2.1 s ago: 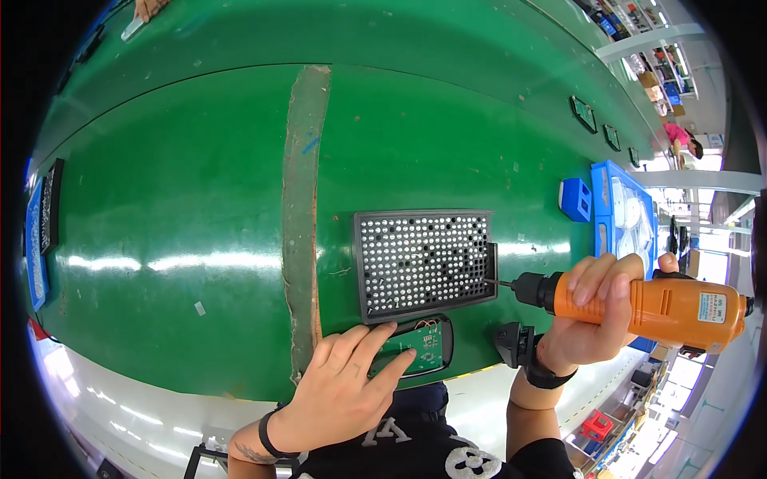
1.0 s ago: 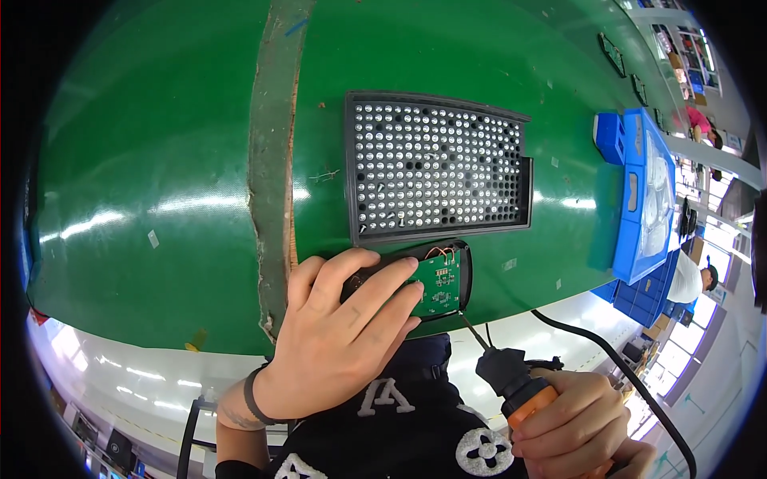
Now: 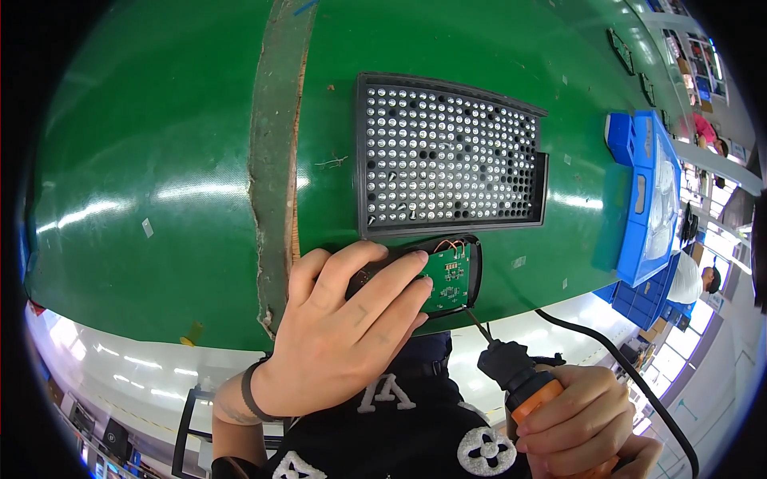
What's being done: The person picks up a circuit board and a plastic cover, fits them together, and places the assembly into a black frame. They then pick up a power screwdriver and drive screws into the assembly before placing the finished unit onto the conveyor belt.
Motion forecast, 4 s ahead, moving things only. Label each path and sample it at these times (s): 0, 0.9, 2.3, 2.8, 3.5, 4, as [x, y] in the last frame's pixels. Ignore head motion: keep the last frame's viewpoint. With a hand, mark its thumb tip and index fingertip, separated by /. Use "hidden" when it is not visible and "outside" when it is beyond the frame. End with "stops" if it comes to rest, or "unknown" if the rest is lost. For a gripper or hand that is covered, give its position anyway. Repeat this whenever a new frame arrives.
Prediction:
orange power screwdriver: [548, 413] [646, 386] [529, 412] [509, 422] [518, 425] [490, 413]
right hand: outside outside/[706, 405] unknown

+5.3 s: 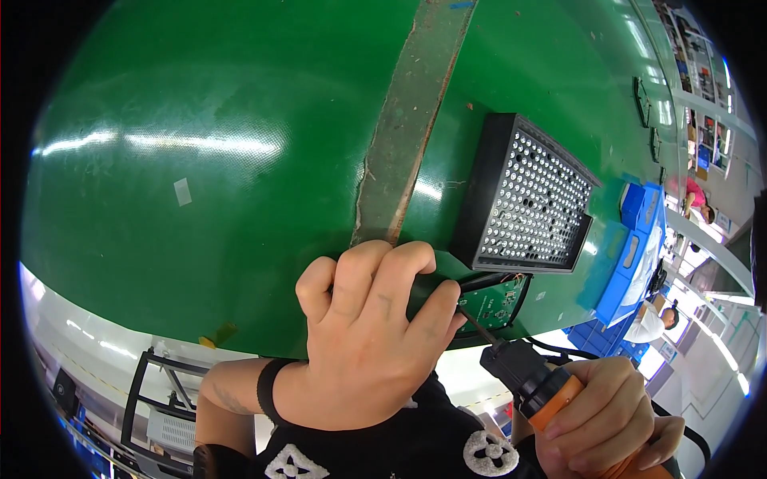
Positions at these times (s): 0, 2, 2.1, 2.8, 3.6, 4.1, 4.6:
orange power screwdriver: [568, 413] [621, 227] stops
circuit board in black frame: [482, 304] hidden hidden [478, 289] [503, 308] [608, 339] [586, 380]
clear plastic cover: hidden hidden hidden hidden hidden [614, 387] [580, 376]

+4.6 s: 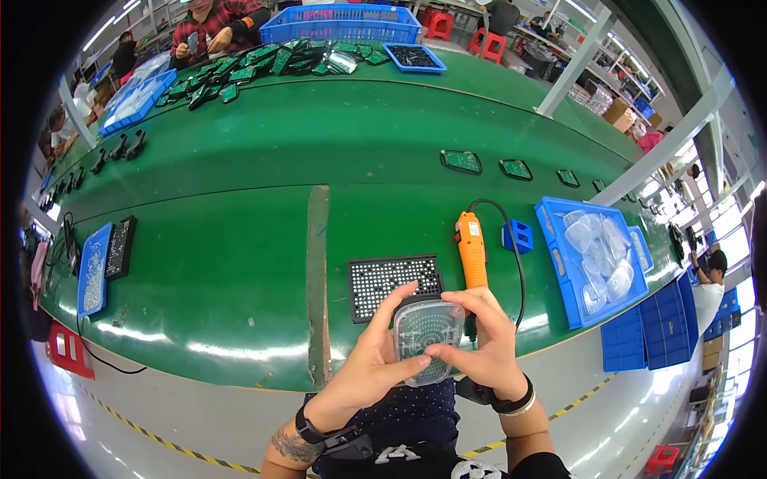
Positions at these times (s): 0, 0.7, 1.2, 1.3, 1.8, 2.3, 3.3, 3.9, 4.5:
orange power screwdriver: [472, 257] [472, 257] [472, 257] [472, 257] [477, 258] [483, 261] [489, 251] [490, 277] [452, 364]
circuit board in black frame: [425, 336] [414, 354] [429, 346] [431, 337] [327, 115] [326, 122] [326, 122] hidden hidden
clear plastic cover: [428, 339] [414, 353] [429, 345] [430, 336] [326, 116] [326, 122] [326, 122] hidden hidden
circuit board in black frame: [461, 160] [461, 160] [461, 160] [461, 160] [461, 160] [447, 166] [390, 343] stops
left hand: [433, 359]/[413, 282] [414, 381]/[402, 344] [414, 380]/[401, 367] [409, 367]/[397, 356] [376, 141]/[360, 120] [437, 187]/[442, 168] [394, 374]/[396, 343] [394, 374]/[393, 346] [392, 376]/[390, 355]
right hand: [427, 349]/[443, 296] [423, 340]/[423, 316] [453, 327]/[457, 309] [455, 324]/[455, 301] [478, 299]/[491, 255] [486, 294]/[493, 255] [493, 241]/[525, 193] [529, 268]/[544, 216] [495, 415]/[531, 365]

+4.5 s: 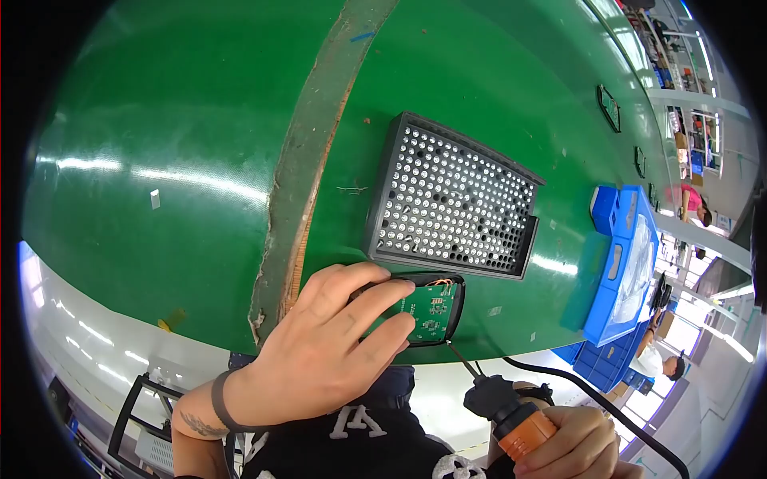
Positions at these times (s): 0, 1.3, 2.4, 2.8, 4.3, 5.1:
orange power screwdriver: [533, 441] [529, 424] [645, 336] [642, 336] [562, 400] [548, 395]
circuit board in black frame: [419, 309] [420, 308] [445, 313] [441, 312] [449, 312] [442, 310]
left hand: [385, 345]/[401, 325] [388, 346]/[396, 330] [403, 334]/[405, 296] [403, 334]/[405, 297] [417, 336]/[423, 296] unknown
right hand: outside outside/[642, 473] [688, 359]/[723, 305] [687, 371]/[721, 320] outside/[708, 422] unknown

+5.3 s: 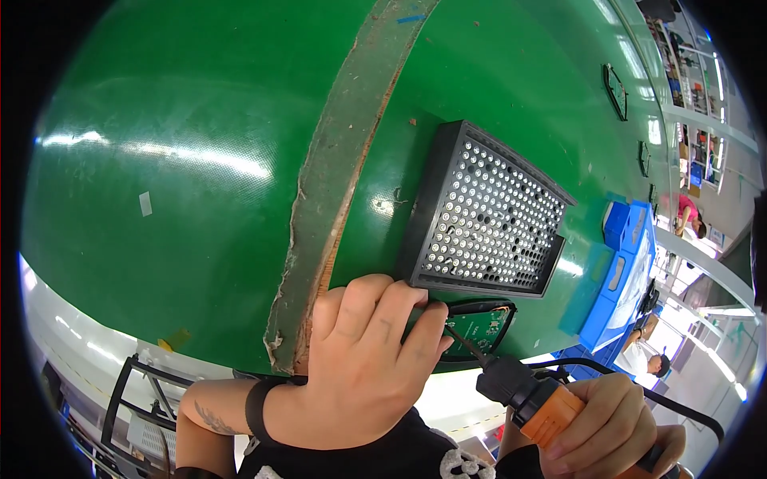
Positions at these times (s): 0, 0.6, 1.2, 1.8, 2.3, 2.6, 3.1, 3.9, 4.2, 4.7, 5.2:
orange power screwdriver: [573, 428] [593, 478] [599, 249] stops
circuit board in black frame: [470, 329] [465, 328] [473, 330] [416, 285] [485, 323] [489, 360] [488, 348] [485, 388] [475, 396] [458, 381] [473, 224]
clear plastic cover: hidden hidden hidden [633, 251] [622, 351] [497, 411] [499, 400] [484, 389] [475, 396] [458, 381] [474, 222]
left hand: [429, 348]/[442, 313] [427, 340]/[440, 310] [448, 349]/[481, 323] [415, 304]/[425, 258] [488, 344]/[499, 247] [471, 406]/[515, 310] [460, 398]/[505, 311] [453, 395]/[472, 344] [450, 404]/[466, 352] [428, 395]/[438, 345] [463, 242]/[465, 190]
right hand: outside/[676, 466] outside [584, 257]/[600, 219] [626, 260]/[645, 249] [645, 345]/[665, 308] [539, 412]/[577, 404] [545, 409]/[575, 392] [534, 376]/[550, 350] [524, 376]/[531, 343] [500, 387]/[504, 347] [552, 312]/[564, 272]

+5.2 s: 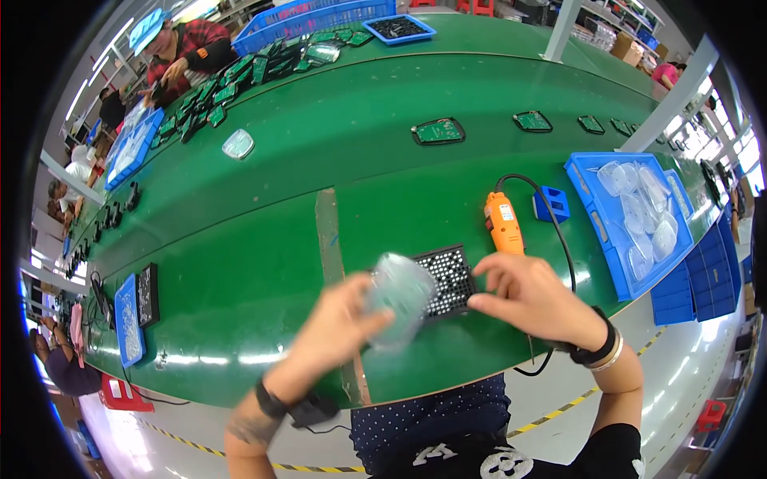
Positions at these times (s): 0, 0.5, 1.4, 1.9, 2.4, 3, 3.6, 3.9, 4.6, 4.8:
orange power screwdriver: [506, 234] [521, 257] [561, 247] [531, 246] [543, 250] [513, 384] [498, 378] [489, 380] [494, 378] [490, 371]
circuit board in black frame: [399, 301] [311, 121] hidden hidden hidden hidden hidden hidden hidden hidden
clear plastic cover: [399, 299] [311, 121] hidden hidden hidden hidden hidden hidden hidden hidden
circuit board in black frame: [439, 132] [439, 132] [440, 358] [450, 356] [446, 353] [452, 350] stops
left hand: [392, 309]/[389, 291] [420, 142]/[409, 109] [439, 395]/[438, 371] [446, 386]/[444, 366] [439, 383]/[440, 365] [447, 382]/[446, 361] [448, 380]/[445, 359] unknown
right hand: [476, 310]/[478, 285] [515, 280]/[532, 233] [558, 227]/[583, 172] [538, 226]/[537, 182] [541, 226]/[559, 170] [553, 443]/[591, 397] [533, 435]/[566, 391] [524, 435]/[555, 391] [527, 433]/[558, 386] [523, 425]/[544, 378]

